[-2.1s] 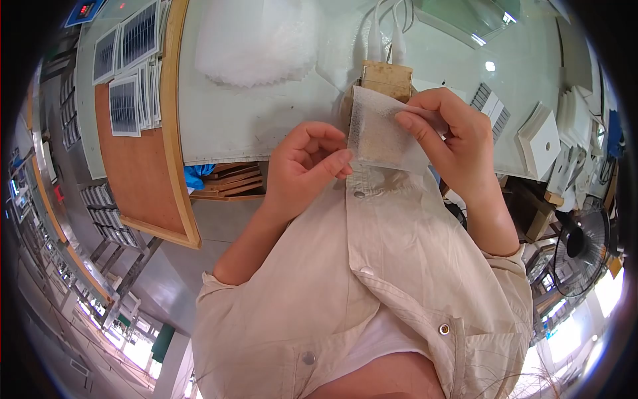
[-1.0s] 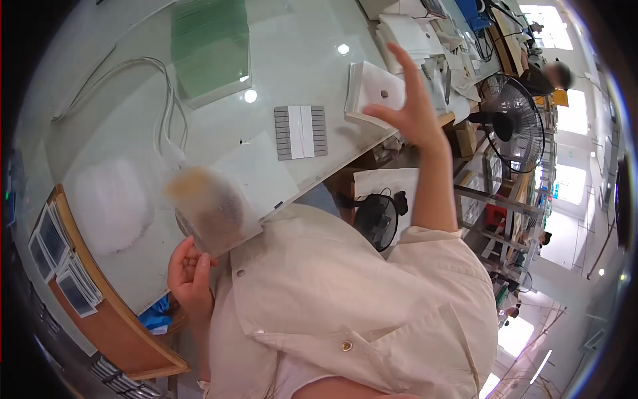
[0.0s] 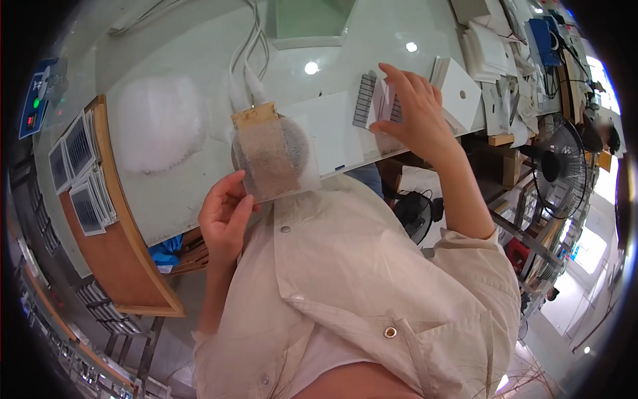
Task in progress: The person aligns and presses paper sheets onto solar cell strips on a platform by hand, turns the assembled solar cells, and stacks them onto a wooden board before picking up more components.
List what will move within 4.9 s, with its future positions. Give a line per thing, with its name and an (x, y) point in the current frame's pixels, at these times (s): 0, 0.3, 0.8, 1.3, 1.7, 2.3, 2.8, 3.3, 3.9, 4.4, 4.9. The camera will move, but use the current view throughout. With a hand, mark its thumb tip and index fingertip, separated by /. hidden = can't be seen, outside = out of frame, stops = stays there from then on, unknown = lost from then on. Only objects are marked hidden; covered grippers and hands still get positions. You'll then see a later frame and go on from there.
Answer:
striped solar cell panel: (381, 104) (377, 108) (304, 177) (270, 168) (273, 164) stops
left hand: (248, 197)/(240, 169) (248, 198)/(241, 169) (246, 196)/(243, 170) (242, 193)/(243, 171) (258, 198)/(245, 171) (256, 198)/(242, 170) (257, 199)/(242, 170) (252, 197)/(237, 169) (246, 197)/(231, 171) (230, 195)/(224, 181) (225, 190)/(222, 177)
right hand: (381, 121)/(387, 66) (382, 121)/(376, 72) (312, 164)/(293, 135) (264, 157)/(244, 135) (271, 147)/(251, 125) (317, 137)/(313, 119) (316, 135)/(311, 117) (481, 87)/(498, 80) (496, 102)/(499, 93) (491, 91)/(489, 85) (467, 97)/(487, 94)

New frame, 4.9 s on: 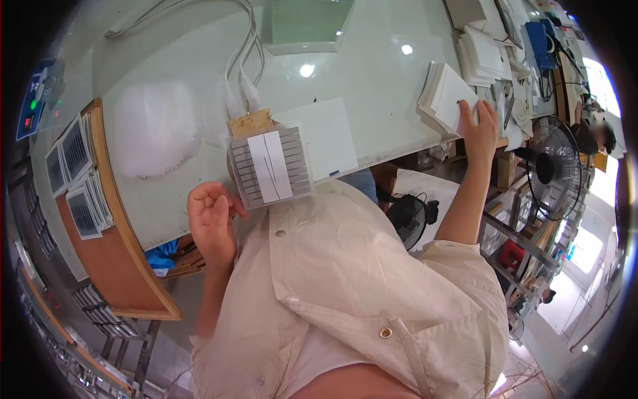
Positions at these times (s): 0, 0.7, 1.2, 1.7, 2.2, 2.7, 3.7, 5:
striped solar cell panel: (269, 168) (269, 168) (269, 168) (269, 168) hidden hidden (234, 196) (258, 178)
white backing sheet with hole: (454, 98) (455, 100) (508, 128) (282, 184) (273, 163) (272, 164) hidden hidden
left hand: (221, 196)/(218, 182) (221, 198)/(219, 182) (221, 197)/(219, 181) (255, 230)/(249, 223) (245, 210)/(243, 209) (249, 209)/(236, 196) (209, 224)/(220, 175) (241, 195)/(222, 169)
right hand: (462, 101)/(482, 98) (462, 102)/(485, 99) (507, 113)/(505, 98) (311, 150)/(313, 135) (292, 123)/(293, 117) (289, 121)/(292, 115) (284, 169)/(285, 164) (297, 167)/(300, 154)

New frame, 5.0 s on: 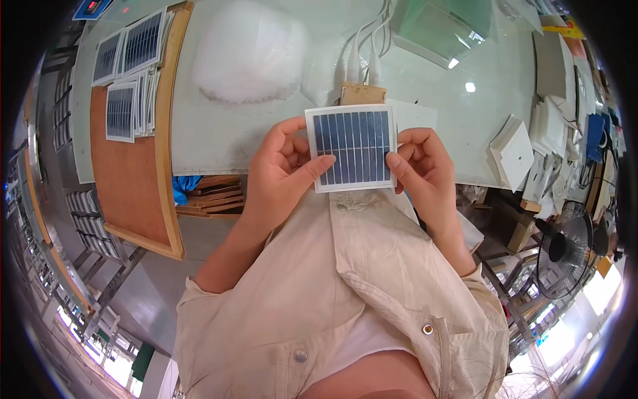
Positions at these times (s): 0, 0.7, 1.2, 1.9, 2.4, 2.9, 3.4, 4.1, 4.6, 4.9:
striped solar cell panel: (352, 148) (354, 159) (352, 166) (354, 176) (355, 182) (357, 177) stops
left hand: (329, 156)/(317, 123) (290, 144)/(300, 120) (297, 161)/(309, 114) (301, 163)/(315, 129) (307, 168)/(316, 136) (307, 155)/(318, 129) (306, 152)/(316, 126) (308, 152)/(318, 126) (305, 157)/(317, 120) (300, 160)/(316, 117)
right hand: (392, 153)/(398, 143) (398, 174)/(411, 116) (402, 179)/(400, 122) (398, 195)/(403, 118) (398, 199)/(400, 129) (388, 234)/(401, 122) (385, 224)/(401, 123) unknown

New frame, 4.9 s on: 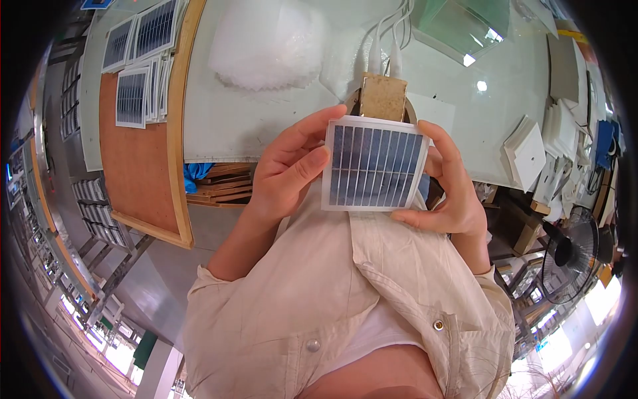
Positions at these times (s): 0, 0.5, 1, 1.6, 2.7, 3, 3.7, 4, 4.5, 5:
striped solar cell panel: (375, 165) (375, 167) (375, 173) (374, 175) (374, 176) (374, 176) (383, 166) (383, 163) (382, 145) (383, 142)
left hand: (321, 148)/(338, 106) (330, 161)/(350, 118) (333, 166)/(351, 125) unknown
right hand: (398, 219)/(421, 119) (400, 220)/(421, 121) (402, 224)/(420, 122) (400, 224)/(422, 124) (400, 228)/(421, 123) (401, 227)/(422, 123) (405, 210)/(432, 119) (400, 221)/(434, 117) (424, 146)/(422, 157) (420, 140)/(420, 154)

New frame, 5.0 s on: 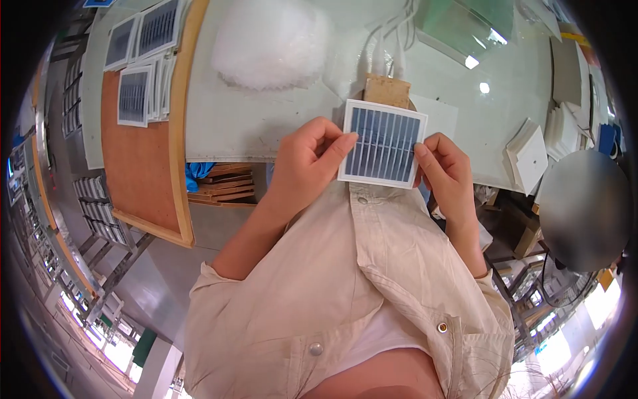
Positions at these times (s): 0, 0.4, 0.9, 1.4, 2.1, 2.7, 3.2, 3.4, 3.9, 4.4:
striped solar cell panel: (383, 145) (258, 138) (129, 91) (142, 86) hidden hidden hidden hidden hidden hidden
loose stack of solar panels: (139, 94) (139, 94) (139, 94) (142, 97) (132, 100) (112, 133) (115, 139) (106, 127) (116, 122) (95, 124)
left hand: (349, 137)/(342, 147) (205, 135)/(215, 126) (101, 100)/(109, 94) (132, 73)/(143, 82) (130, 71)/(150, 71) (104, 126)/(116, 114) (126, 148)/(91, 141) (113, 137)/(92, 129) (126, 143)/(104, 125) (90, 128)/(94, 117)
right hand: (421, 143)/(421, 157) (375, 195)/(375, 184) (423, 149)/(418, 137) (152, 75)/(178, 70) (134, 115)/(145, 108) (110, 138)/(118, 97) (131, 140)/(106, 105) (119, 139)/(106, 94) (128, 116)/(108, 94) (84, 125)/(88, 118)

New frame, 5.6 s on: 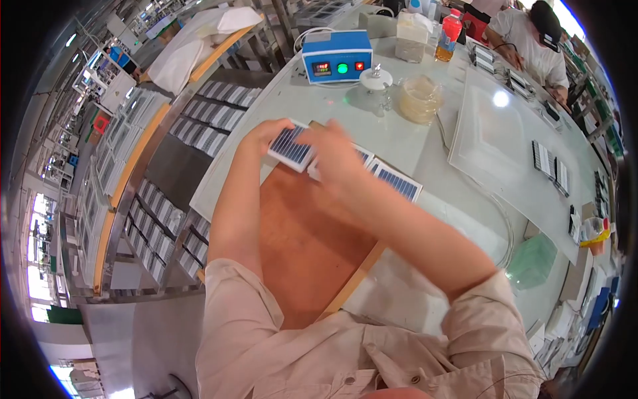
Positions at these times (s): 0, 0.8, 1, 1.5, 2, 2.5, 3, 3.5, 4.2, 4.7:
loose stack of solar panels: (291, 145) (302, 142) (302, 142) (295, 137) (305, 146) stops
stack of solar panels: (397, 184) (388, 194) (384, 190) (380, 187) (385, 193) stops
stack of solar panels: (354, 160) (343, 165) (343, 164) (337, 160) (344, 167) stops
bundle of gray solar cell strips: (543, 160) (543, 160) (543, 160) (543, 160) (543, 160) (543, 160) (543, 160) (543, 160) (538, 158) (523, 196)
left hand: (293, 122)/(296, 129) (311, 118)/(302, 118) (315, 120)/(306, 123) (308, 113)/(302, 112) (331, 396)/(425, 308) unknown
right hand: (301, 132)/(315, 123) (405, 192)/(398, 189) (396, 185)/(393, 184) (396, 184)/(408, 179) unknown

